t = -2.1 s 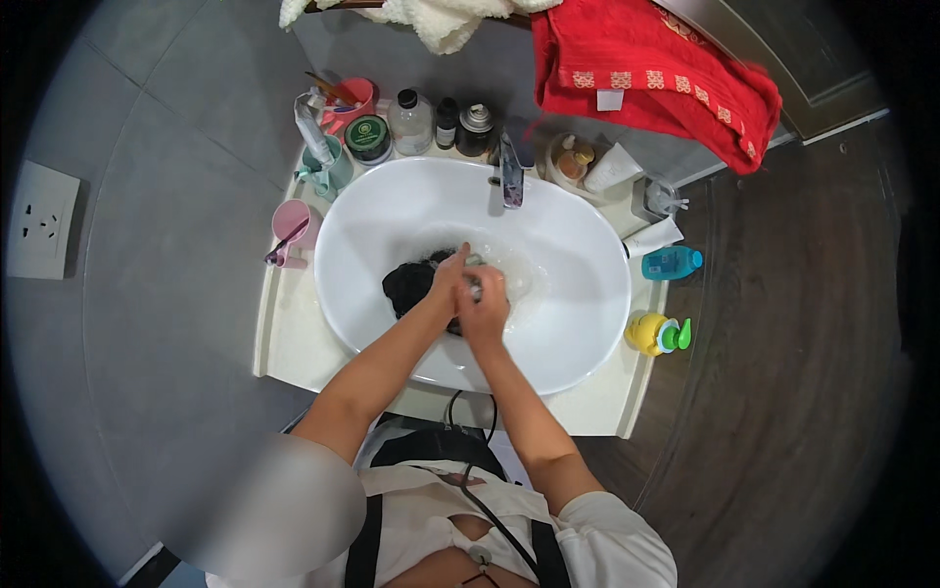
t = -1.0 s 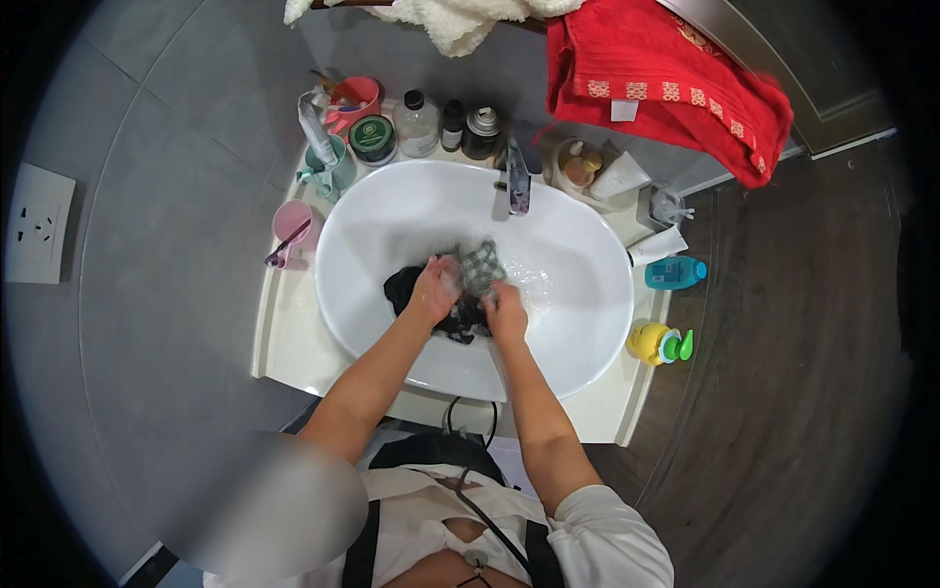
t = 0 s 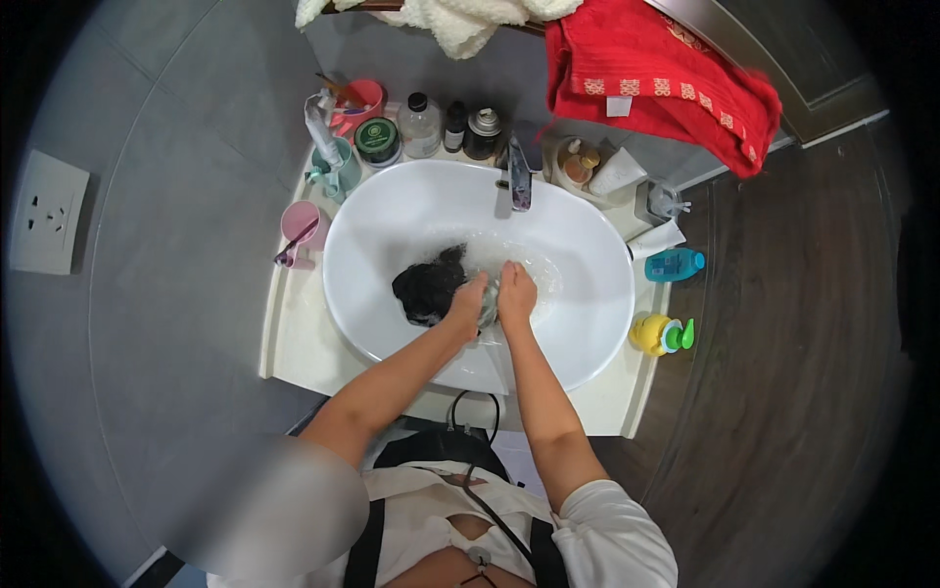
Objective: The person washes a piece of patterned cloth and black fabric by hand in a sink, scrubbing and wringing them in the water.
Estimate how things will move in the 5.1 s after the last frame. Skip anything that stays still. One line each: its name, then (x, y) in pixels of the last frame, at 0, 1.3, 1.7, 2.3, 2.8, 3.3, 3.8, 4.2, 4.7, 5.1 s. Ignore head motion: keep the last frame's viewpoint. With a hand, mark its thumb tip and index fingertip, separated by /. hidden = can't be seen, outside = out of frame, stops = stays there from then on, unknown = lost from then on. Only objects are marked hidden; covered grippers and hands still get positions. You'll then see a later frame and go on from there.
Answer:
grey-green checked cloth: (489, 298) (472, 272) (457, 283) (465, 293) (496, 262) (475, 273) (474, 267) (466, 288) (495, 301) (473, 268)
left hand: (479, 273)/(484, 286) (434, 252)/(449, 255) (446, 244)/(466, 254) (465, 262)/(476, 273) (443, 245)/(454, 251) (435, 257)/(447, 261) (447, 253)/(459, 258) (459, 260)/(469, 273) (482, 267)/(491, 277) (437, 249)/(449, 252)
right hand: (502, 265)/(502, 270) (494, 304)/(496, 285) (457, 298)/(460, 280) (473, 273)/(478, 271) (524, 275)/(531, 267) (502, 291)/(502, 276) (479, 290)/(480, 272) (460, 282)/(468, 280) (513, 268)/(516, 275) (500, 297)/(498, 275)

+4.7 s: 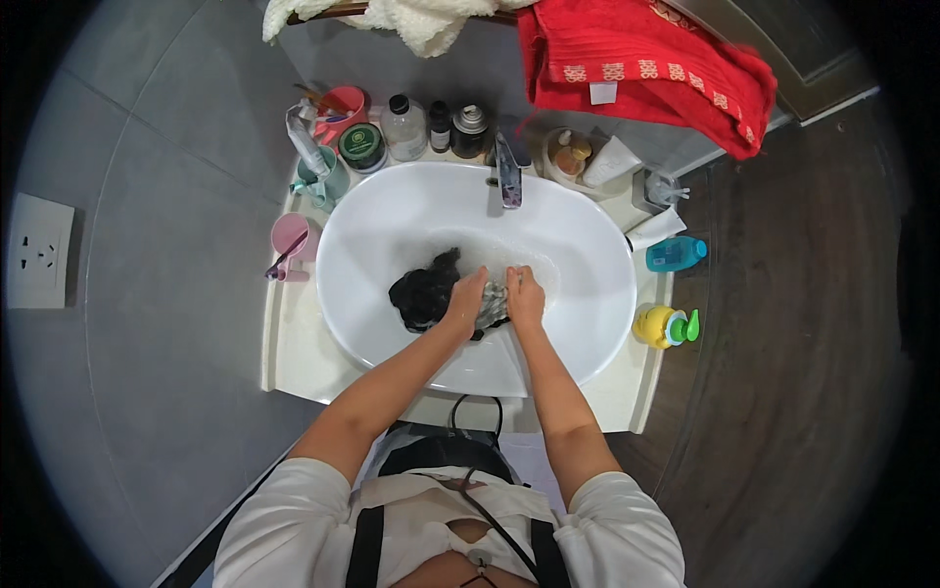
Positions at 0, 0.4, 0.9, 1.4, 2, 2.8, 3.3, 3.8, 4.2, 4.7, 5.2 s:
grey-green checked cloth: (493, 303) (470, 270) (484, 273) (476, 293) (488, 281) (490, 270) (505, 270) (509, 272) (481, 273) (476, 291) (477, 294)
left hand: (478, 269)/(489, 278) (432, 253)/(446, 254) (444, 256)/(460, 262) (468, 250)/(480, 267) (450, 257)/(463, 264) (447, 273)/(458, 276) (456, 286)/(463, 287) (455, 289)/(462, 289) (457, 273)/(465, 278) (468, 251)/(479, 265) (467, 264)/(473, 270)
right hand: (510, 268)/(515, 274) (499, 297)/(496, 276) (495, 287)/(498, 271) (480, 275)/(487, 276) (521, 271)/(531, 262) (514, 275)/(508, 276) (540, 270)/(551, 267) (524, 294)/(537, 269) (493, 294)/(496, 270) (482, 283)/(491, 280) (493, 277)/(500, 272)

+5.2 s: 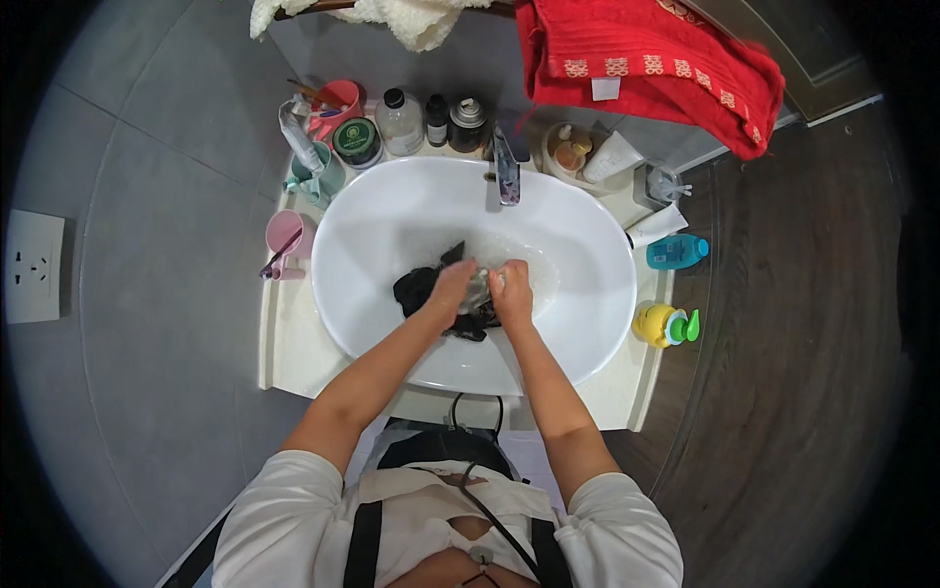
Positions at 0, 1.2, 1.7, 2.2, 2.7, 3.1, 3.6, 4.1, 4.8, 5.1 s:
grey-green checked cloth: (477, 290) (453, 276) (465, 278) (479, 288) (508, 280) (513, 262) (492, 263) (483, 243) (473, 266) (511, 270)
left hand: (468, 259)/(474, 265) (439, 246)/(459, 250) (449, 232)/(465, 247) (476, 245)/(491, 251) (488, 241)/(500, 248) (477, 256)/(468, 242) (491, 234)/(495, 229) (432, 213)/(443, 205) (454, 201)/(480, 217) (488, 208)/(515, 220)
right hand: (494, 272)/(501, 267) (448, 311)/(438, 300) (473, 260)/(482, 263) (494, 249)/(500, 249) (536, 238)/(541, 241) (551, 266)/(555, 253) (551, 251)/(507, 229) (530, 232)/(539, 203) (483, 270)/(499, 262) (513, 266)/(526, 262)

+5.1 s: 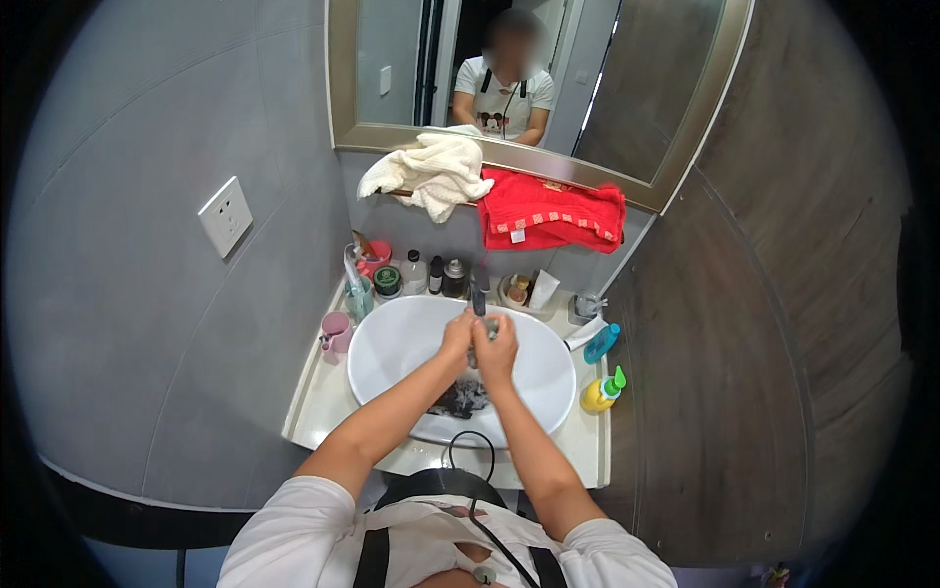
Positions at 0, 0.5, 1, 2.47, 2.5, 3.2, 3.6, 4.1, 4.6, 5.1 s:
grey-green checked cloth: (480, 337) (471, 357) (487, 380) (464, 380) (472, 379) (459, 374) (467, 386) (473, 386) (477, 377) (460, 379)
left hand: (467, 308)/(482, 317) (458, 329)/(471, 338) (477, 353)/(482, 366) (434, 382)/(434, 379) (436, 382)/(436, 379) (446, 346)/(453, 360) (458, 361)/(465, 373) (435, 351)/(441, 366) (446, 368)/(446, 370) (434, 372)/(437, 377)
right hand: (479, 321)/(487, 323) (477, 327)/(478, 333) (504, 347)/(505, 358) (476, 401)/(481, 387) (479, 396)/(485, 384) (458, 363)/(463, 367) (471, 360)/(474, 367) (504, 369)/(500, 371) (502, 390)/(512, 373) (475, 402)/(476, 390)

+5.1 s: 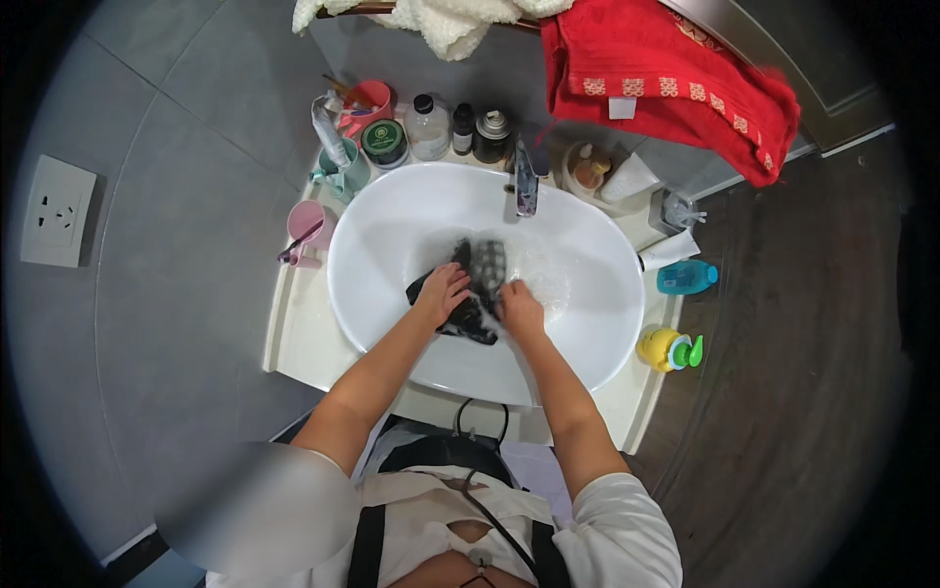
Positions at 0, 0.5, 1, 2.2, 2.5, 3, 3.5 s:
grey-green checked cloth: (489, 270) (481, 281) (475, 276) (499, 319) (493, 315) (502, 307) (494, 291)
left hand: (453, 264)/(457, 265) (455, 257)/(470, 262) (470, 236)/(480, 257) (506, 306)/(499, 298) (497, 293)/(504, 289) (468, 273)/(482, 253) (470, 254)/(476, 247)
right hand: (504, 305)/(508, 289) (488, 295)/(497, 267) (465, 276)/(478, 278) (536, 278)/(534, 267) (516, 319)/(519, 279) (524, 309)/(522, 294) (554, 304)/(552, 289)

